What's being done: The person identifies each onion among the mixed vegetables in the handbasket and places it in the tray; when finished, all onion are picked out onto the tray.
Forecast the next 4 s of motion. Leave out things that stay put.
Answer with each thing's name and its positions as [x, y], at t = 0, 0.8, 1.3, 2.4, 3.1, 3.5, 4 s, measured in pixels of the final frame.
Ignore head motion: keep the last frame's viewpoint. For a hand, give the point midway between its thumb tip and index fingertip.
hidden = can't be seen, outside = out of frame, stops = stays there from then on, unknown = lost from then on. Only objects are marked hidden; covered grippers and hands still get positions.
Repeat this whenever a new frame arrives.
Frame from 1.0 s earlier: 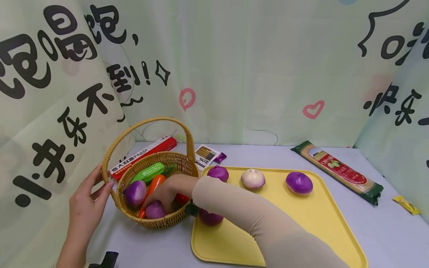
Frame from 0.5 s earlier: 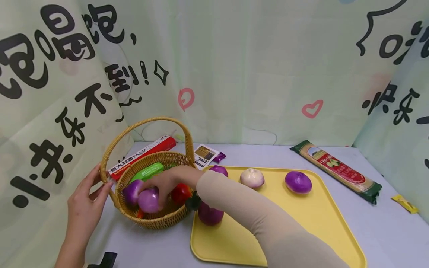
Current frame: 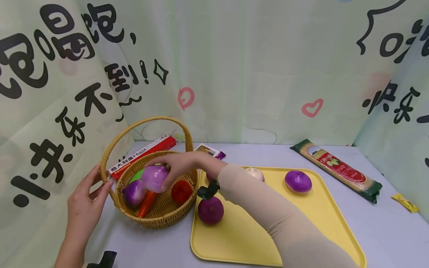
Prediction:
light purple onion: [155, 178] [196, 169] [226, 174] [258, 207] [259, 220] stops
right hand: [161, 177] [200, 167] [229, 172] [261, 204] [261, 216] stops

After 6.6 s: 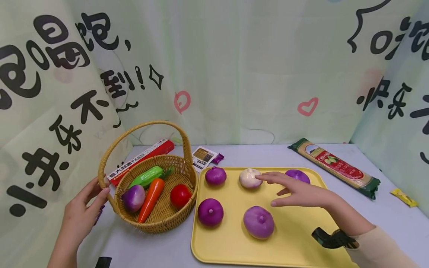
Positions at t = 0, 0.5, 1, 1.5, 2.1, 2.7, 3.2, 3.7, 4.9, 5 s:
right hand: [268, 188] [251, 171] [209, 166] [173, 165] [143, 178] [136, 190] [135, 195] [136, 198] [138, 193] [139, 191]

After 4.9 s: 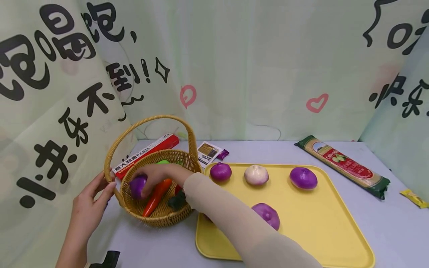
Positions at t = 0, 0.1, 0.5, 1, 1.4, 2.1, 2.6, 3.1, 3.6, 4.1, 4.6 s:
deep purple onion: [139, 187] [141, 185] [146, 178] [153, 173] [159, 170] [175, 160] [195, 152] [216, 149] [234, 149] [262, 153] [304, 156]
right hand: [144, 188] [145, 186] [151, 180] [157, 175] [164, 170] [179, 159] [199, 152] [220, 149] [237, 149] [265, 153] [306, 158]

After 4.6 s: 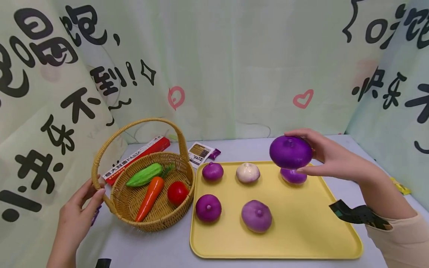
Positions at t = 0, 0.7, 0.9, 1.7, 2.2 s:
deep purple onion: [291, 152] [304, 181] [306, 191] [305, 213] [306, 215]
right hand: [294, 153] [307, 180] [308, 189] [310, 209] [310, 210]

